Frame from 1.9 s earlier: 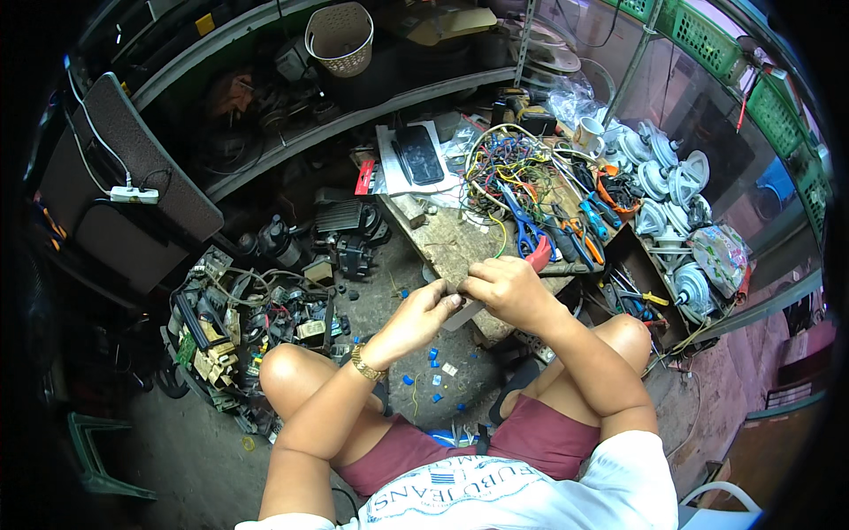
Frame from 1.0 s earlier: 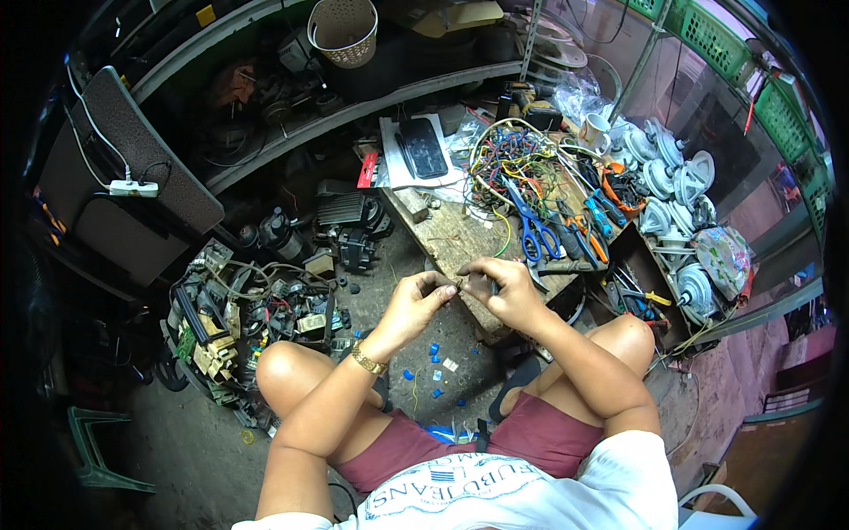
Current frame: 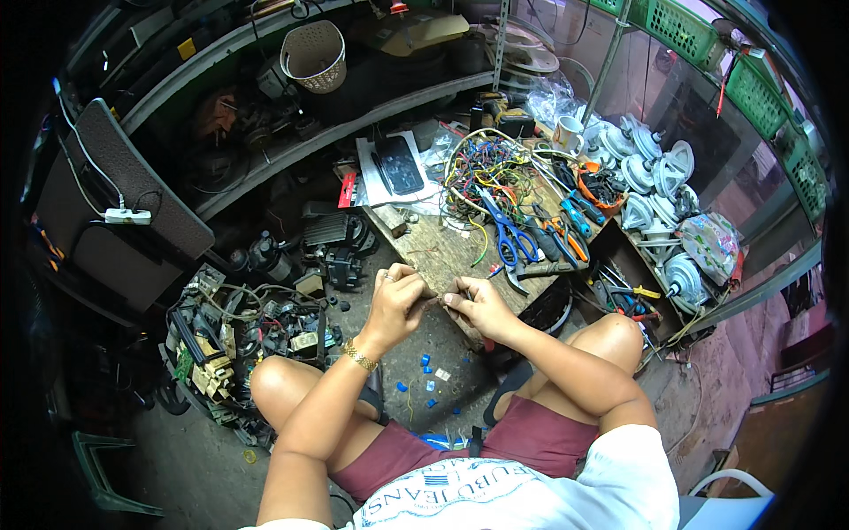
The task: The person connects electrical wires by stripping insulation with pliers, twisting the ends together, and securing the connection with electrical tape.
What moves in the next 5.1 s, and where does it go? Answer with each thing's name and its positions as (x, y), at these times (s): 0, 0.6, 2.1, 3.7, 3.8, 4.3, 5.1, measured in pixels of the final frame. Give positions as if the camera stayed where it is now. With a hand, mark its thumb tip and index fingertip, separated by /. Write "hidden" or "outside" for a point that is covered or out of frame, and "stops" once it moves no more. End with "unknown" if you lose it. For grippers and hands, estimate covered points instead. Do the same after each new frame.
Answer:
red-handled knife: (487, 338) (507, 289) (485, 299) stops
blue-handled scissors: (508, 233) (508, 233) (508, 233) (534, 238) (536, 239) (431, 331) (430, 370)
yellow-green wire piece: (484, 241) (484, 241) hidden (410, 298) (412, 298) (394, 308) (383, 355)
bare copper wire strands: (439, 298) (420, 243) (421, 252) stops
left hand: (422, 301)/(425, 297) (416, 242)/(417, 235) outside (407, 287)/(409, 285) (407, 288)/(409, 286) (401, 311)/(402, 307) (393, 351)/(393, 354)
right hand: (443, 298)/(449, 305) (494, 258)/(497, 246) (502, 242)/(504, 238) (534, 254)/(538, 239) (535, 259)/(538, 240) (434, 359)/(449, 316) (438, 382)/(441, 359)

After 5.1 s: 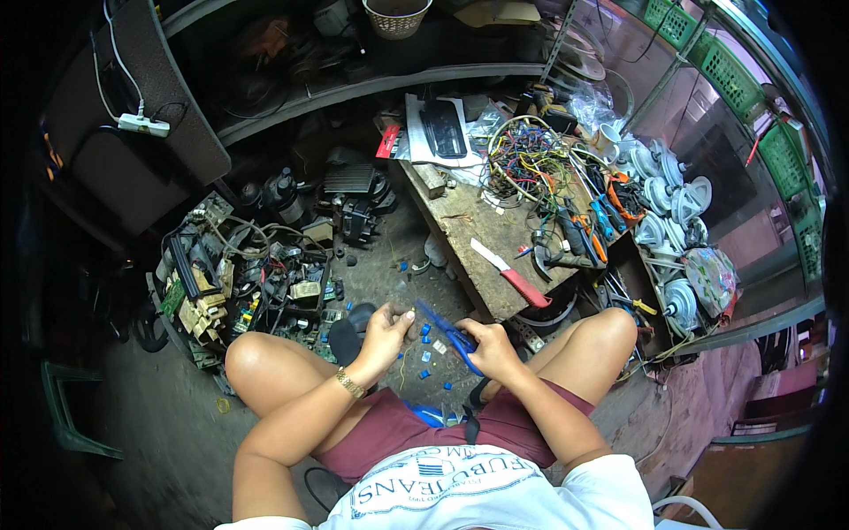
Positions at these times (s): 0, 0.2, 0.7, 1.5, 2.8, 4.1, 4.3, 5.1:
blue-handled scissors: (454, 337) (472, 319) (587, 231) stops
yellow-green wire piece: (401, 315) (394, 310) (428, 292) (399, 267) (466, 254) (482, 283) (478, 284) (463, 244)
left hand: (413, 312)/(411, 315) (398, 298)/(399, 302) (411, 265)/(424, 251) (375, 225)/(374, 220) (446, 268)/(447, 268) (461, 291)/(440, 237) (471, 303)/(470, 272) (446, 270)/(451, 269)
right hand: (452, 351)/(459, 328) (476, 333)/(485, 300) (546, 248)/(548, 233) (432, 316)/(424, 328) (492, 236)/(483, 239) (519, 245)/(516, 248) (519, 242)/(517, 243) (514, 276)/(527, 256)

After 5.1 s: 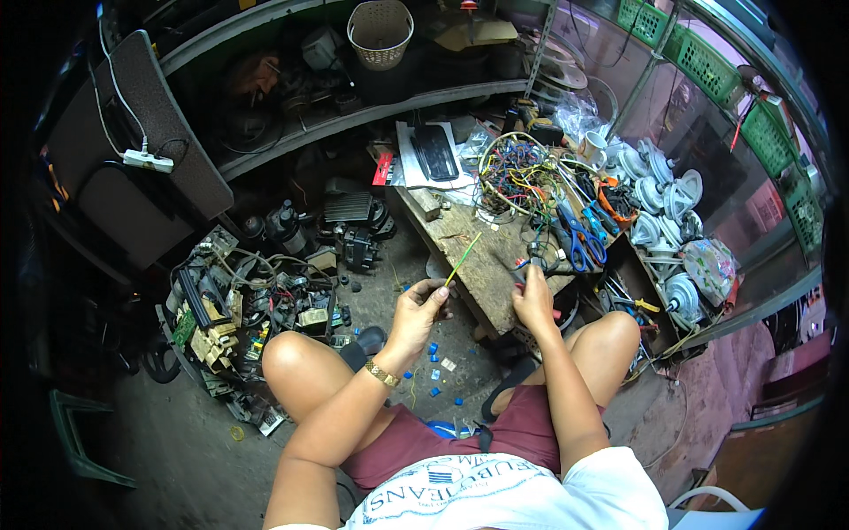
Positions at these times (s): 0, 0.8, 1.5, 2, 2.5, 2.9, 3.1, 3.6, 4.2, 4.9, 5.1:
red-handled knife: (525, 285) (457, 291) (460, 295) (467, 293) (482, 287) (480, 282) (483, 278) (522, 263) (494, 273) (509, 287) (512, 291)
yellow-green wire piece: (462, 261) (477, 266) (479, 274) (469, 288) (464, 297) (460, 299) (457, 300) (451, 287) (456, 285) (467, 286) (471, 286)
left hand: (447, 287)/(452, 286) (447, 300)/(450, 290) (453, 311)/(455, 299) (445, 321)/(444, 312) (433, 331)/(430, 324) (425, 333)/(426, 326) (422, 334)/(421, 328) (426, 320)/(424, 315) (456, 298)/(451, 297) (462, 295)/(461, 295) (464, 296)/(463, 296)
right hand: (515, 289)/(525, 268) (459, 297)/(457, 283) (465, 300)/(464, 291) (471, 296)/(469, 287) (481, 285)/(481, 278) (481, 282)/(477, 279) (494, 270)/(486, 268) (492, 272)/(493, 266) (463, 278)/(464, 279) (481, 279)/(480, 284) (483, 278)/(479, 282)

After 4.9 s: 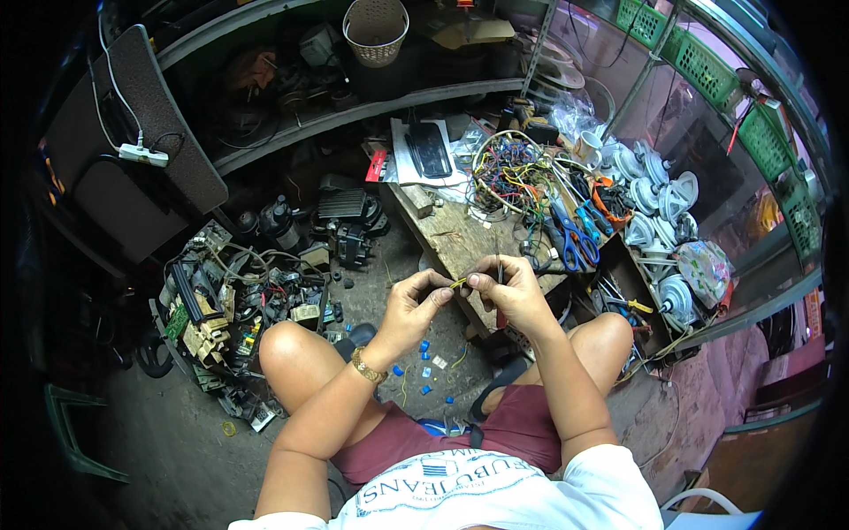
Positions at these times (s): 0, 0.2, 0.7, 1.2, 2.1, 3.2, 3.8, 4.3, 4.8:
yellow-green wire piece: (458, 284) (462, 284) (464, 287) (467, 292) (461, 281) (470, 271) (478, 275) stops
left hand: (452, 292)/(451, 293) (454, 293)/(454, 293) (449, 294)/(451, 285) (454, 299)/(457, 291) (455, 281)/(451, 282) (435, 261)/(443, 266) (466, 282)/(463, 283) (441, 266)/(443, 265) (462, 275)/(461, 271)

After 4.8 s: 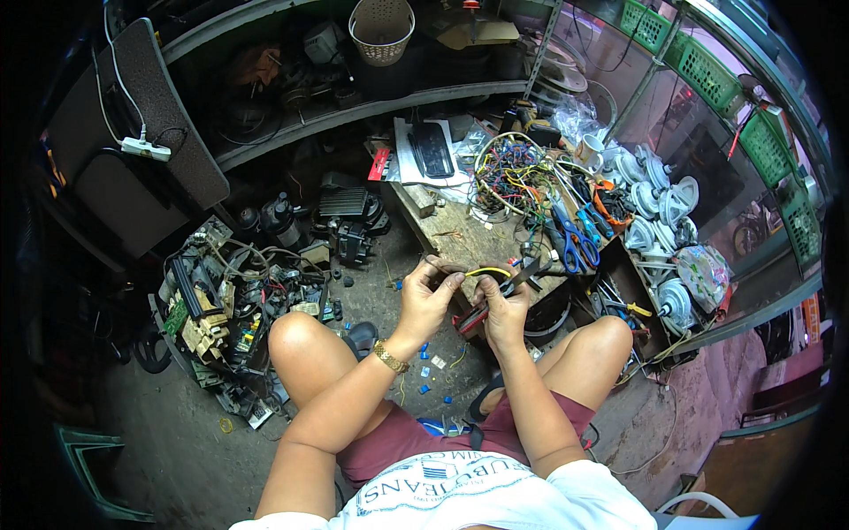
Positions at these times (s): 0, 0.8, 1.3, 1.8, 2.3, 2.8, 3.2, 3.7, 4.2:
red-handled knife: (497, 295) (478, 300) (437, 307) (449, 334) (551, 389) (502, 281) (525, 262) stops
yellow-green wire piece: (479, 272) (468, 279) (434, 269) (426, 287) (413, 260) (399, 230) (424, 244) (447, 232) (462, 249)
left hand: (462, 275)/(461, 271) (419, 251)/(433, 247) (400, 246)/(397, 252) (395, 252)/(392, 259) (317, 224)/(331, 226) (355, 185)/(364, 178) (393, 204)/(403, 199) (416, 225)/(422, 216) (464, 257)/(467, 242)
right hand: (481, 277)/(482, 270) (472, 282)/(466, 278) (438, 284)/(434, 292) (448, 310)/(443, 321) (532, 361)/(529, 367) (487, 285)/(492, 272) (435, 252)/(438, 244) (458, 233)/(458, 237) (466, 244)/(466, 246)

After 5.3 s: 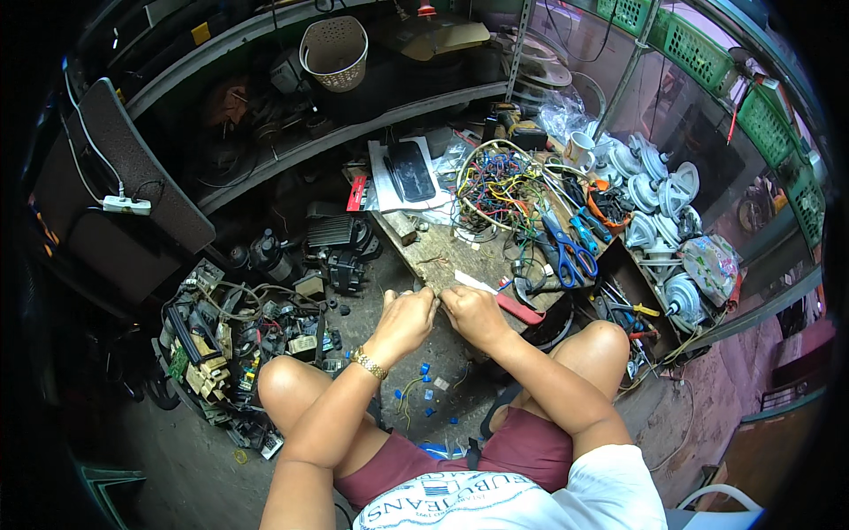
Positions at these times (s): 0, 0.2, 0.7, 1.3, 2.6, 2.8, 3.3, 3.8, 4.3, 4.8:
yellow-green wire piece: (436, 297) (435, 298) (442, 288) (446, 316) (457, 318) (455, 321) (465, 306) (465, 297) (432, 259) (436, 260)
left hand: (435, 303)/(427, 307) (435, 304)/(425, 305) (442, 295)/(442, 277) (443, 323)/(442, 332) (452, 323)/(447, 320) (446, 317)/(443, 313) (461, 312)/(447, 317) (457, 303)/(454, 299) (426, 260)/(420, 256) (427, 259)/(423, 242)
right hand: (450, 303)/(450, 301) (446, 302)/(449, 303) (445, 280)/(445, 283) (465, 318)/(457, 309) (464, 316)/(469, 321) (466, 315)/(470, 332) (475, 309)/(480, 304) (472, 301)/(480, 295) (545, 248)/(543, 244) (540, 259)/(541, 251)

